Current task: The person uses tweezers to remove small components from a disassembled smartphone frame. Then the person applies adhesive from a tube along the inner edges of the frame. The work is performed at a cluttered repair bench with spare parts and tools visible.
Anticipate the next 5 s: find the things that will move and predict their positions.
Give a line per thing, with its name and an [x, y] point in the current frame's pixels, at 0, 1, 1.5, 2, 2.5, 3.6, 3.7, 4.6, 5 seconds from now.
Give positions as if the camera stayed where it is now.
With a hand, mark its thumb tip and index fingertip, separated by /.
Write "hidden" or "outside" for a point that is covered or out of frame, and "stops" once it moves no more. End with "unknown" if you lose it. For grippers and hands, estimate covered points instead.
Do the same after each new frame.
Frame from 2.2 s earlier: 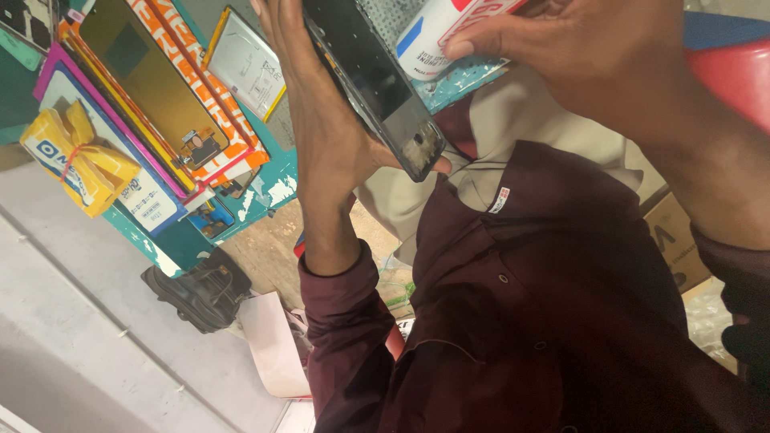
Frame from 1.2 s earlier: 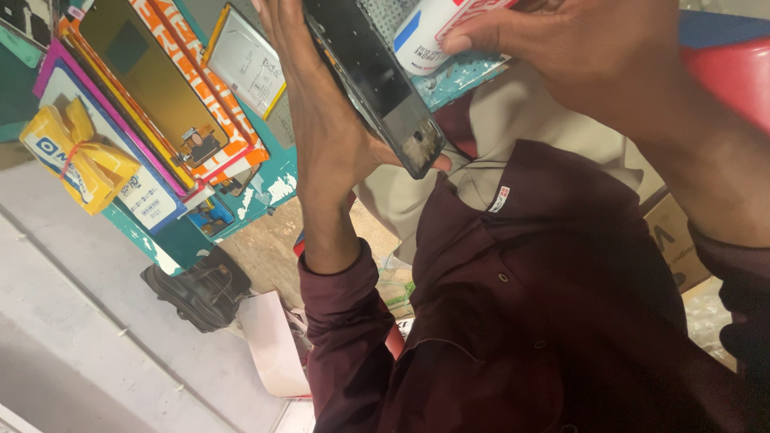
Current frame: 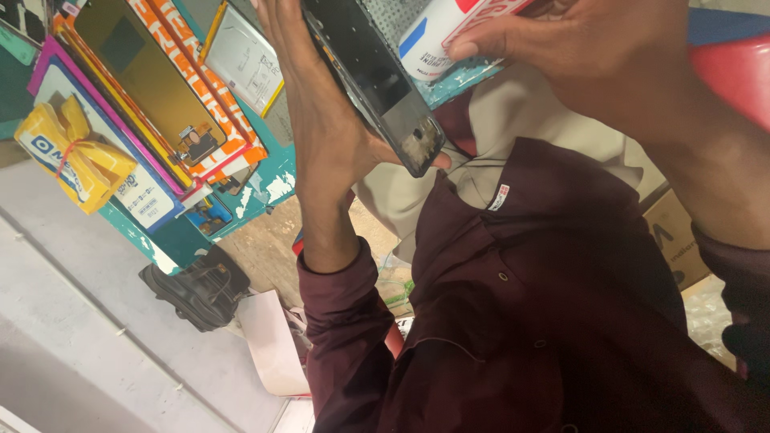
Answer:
red and white adhesive tube: [481, 8] [484, 13] [490, 10] [494, 12] [497, 15] [502, 20] [503, 21] [510, 28] [511, 30]
right hand: [479, 49]/[478, 37] [479, 59]/[481, 49] [478, 52]/[495, 37] [479, 63]/[499, 39] [483, 62]/[499, 38] [490, 69]/[501, 52] [489, 68]/[501, 53] [489, 80]/[504, 50] [485, 88]/[499, 52]

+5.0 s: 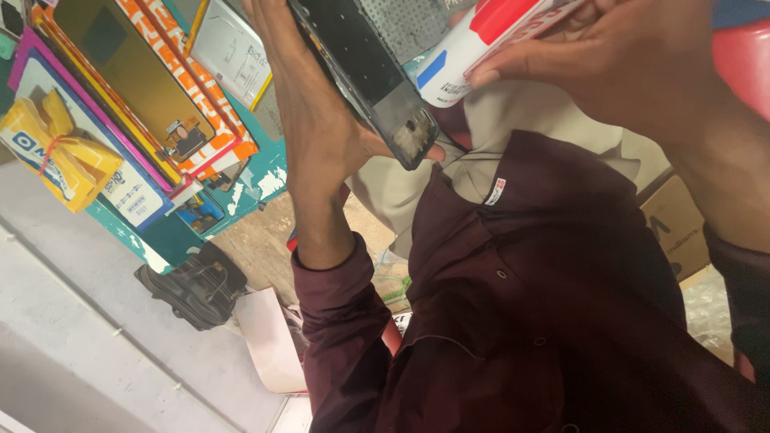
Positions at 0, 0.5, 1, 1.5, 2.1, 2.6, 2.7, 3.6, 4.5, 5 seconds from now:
red and white adhesive tube: [510, 18] [517, 25] [523, 24] [526, 24] [527, 29] [528, 33] [528, 34] [534, 38] [533, 40] [537, 44]
left hand: [446, 148]/outside [445, 149]/outside [444, 147]/outside [444, 141]/outside [443, 145]/outside [439, 147]/outside [441, 148]/outside [433, 145]/outside stops
right hand: [484, 79]/[498, 41] [499, 88]/[530, 54] [493, 90]/[514, 54] [499, 87]/[517, 48] [491, 92]/[516, 51] [510, 101]/[536, 76] [513, 105]/[529, 80] [515, 108]/[514, 91] [514, 108]/[504, 91] [564, 81]/[547, 80]

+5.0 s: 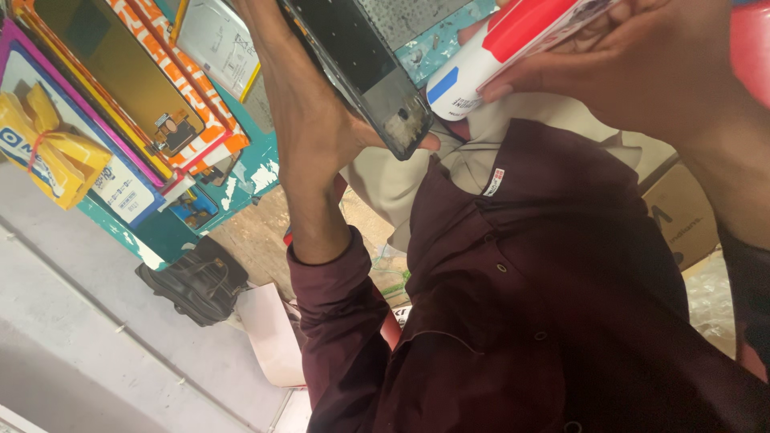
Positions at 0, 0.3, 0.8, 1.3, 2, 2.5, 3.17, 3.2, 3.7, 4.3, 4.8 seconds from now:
black smartphone frame: [345, 48] [345, 45] [286, 62] [322, 123] [322, 167] [279, 180] [270, 100] [271, 100] [264, 92] [271, 95] [271, 95]
red and white adhesive tube: [534, 26] [538, 26] outside outside outside outside outside outside outside outside outside
left hand: [427, 139]/outside [426, 139]/outside [406, 115]/[160, 22] [281, 151]/[189, 76] [324, 266]/[191, 189] [227, 303]/[172, 129] [240, 215]/[192, 76] [241, 218]/[192, 79] [243, 226]/[189, 66] [250, 221]/[194, 67] [244, 211]/[195, 69]
right hand: [563, 64]/[546, 64] [549, 81]/[529, 76] [560, 11]/outside outside outside outside outside outside outside outside outside

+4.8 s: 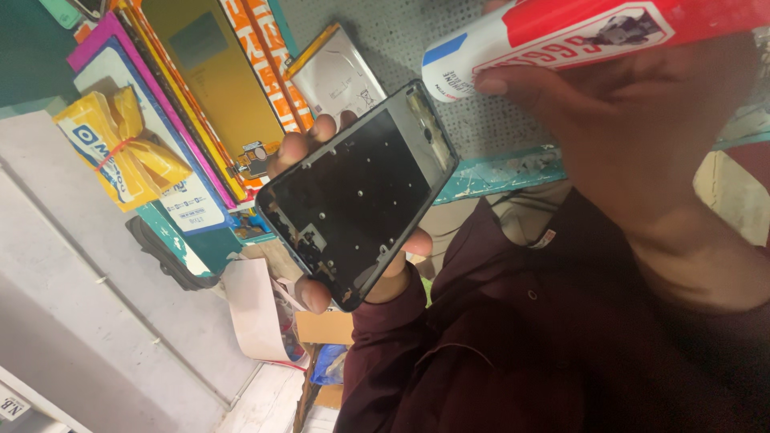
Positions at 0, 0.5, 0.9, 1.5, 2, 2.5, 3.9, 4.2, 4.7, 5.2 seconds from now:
black smartphone frame: [357, 194] [355, 192] [356, 190] [355, 194] [354, 194] [352, 193] [341, 183] [340, 179] [333, 175] [330, 175]
red and white adhesive tube: [580, 30] [577, 31] [577, 35] [571, 55] [574, 59] [573, 62] [590, 98] [596, 101] [606, 124] [599, 121]
left hand: [323, 299]/[289, 147] [323, 307]/[297, 150] [319, 304]/[293, 145] [322, 298]/[292, 132] [321, 296]/[287, 132] [318, 291]/[284, 130] [301, 287]/[279, 133] [294, 282]/[266, 121] [290, 274]/[261, 119] [282, 272]/[263, 125]
right hand: [509, 92]/[533, 76] [506, 91]/[533, 80] [510, 95]/[540, 79] [509, 111]/[545, 88] [519, 118]/[540, 103] [524, 125]/[549, 115] [517, 139]/[542, 128] [522, 148]/[559, 138] [524, 159]/[541, 148] [534, 167]/[555, 159]

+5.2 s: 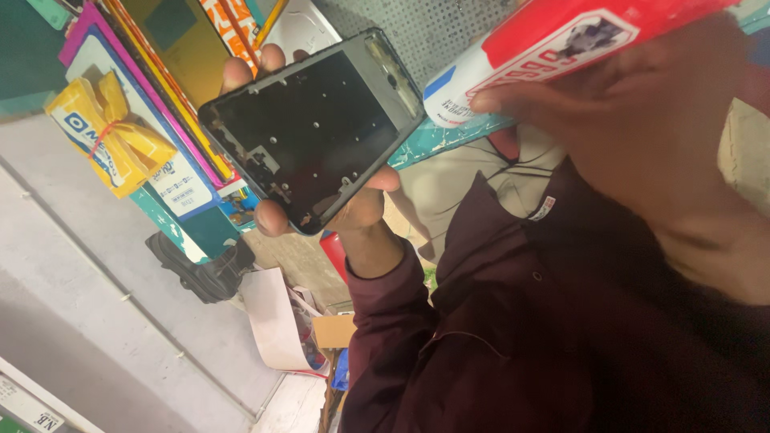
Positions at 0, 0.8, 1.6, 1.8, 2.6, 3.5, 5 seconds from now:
black smartphone frame: [312, 130] [453, 185] [504, 177] [484, 210] [430, 175] [429, 114] [430, 113]
red and white adhesive tube: [561, 40] outside outside outside outside outside outside
left hand: [269, 223]/[246, 86] [515, 217]/[392, 160] [408, 265]/[435, 177] [433, 268]/[440, 135] [510, 283]/[317, 130] [459, 119]/[375, 32] [463, 129]/[371, 47]
right hand: [505, 97]/[526, 89] outside outside outside outside outside outside

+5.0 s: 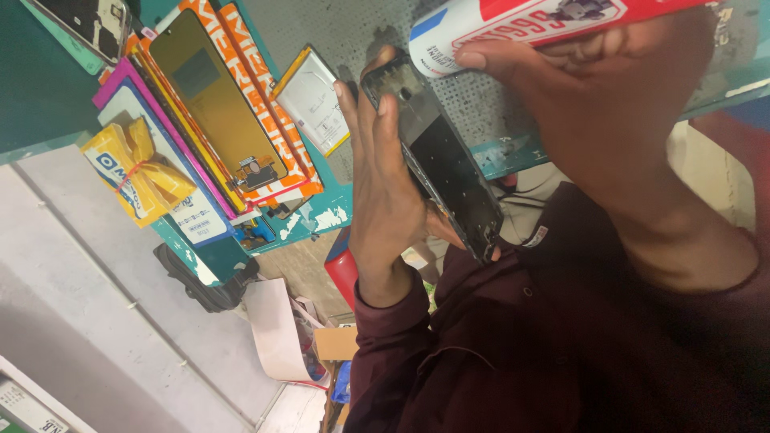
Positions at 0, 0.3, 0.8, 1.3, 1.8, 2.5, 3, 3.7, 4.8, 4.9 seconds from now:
red and white adhesive tube: [547, 11] [545, 10] [544, 9] [550, 12] [556, 18] [558, 26] [562, 34] [546, 38] [564, 42] [565, 42]
left hand: [464, 167]/[382, 103] [452, 161]/[379, 100] [466, 167]/[380, 86] [436, 149]/[379, 92] [488, 199]/[379, 92] [497, 213]/[376, 82] [504, 232]/[369, 73] [502, 223]/[369, 74] stops
right hand: [480, 58]/[513, 30] [483, 63]/[506, 43] [487, 60]/[519, 21] [488, 61]/[517, 37] [485, 62]/[514, 42] [502, 73]/[526, 55] [513, 77]/[535, 58] [501, 72]/[522, 59] [511, 86]/[544, 55] [507, 83]/[540, 56]

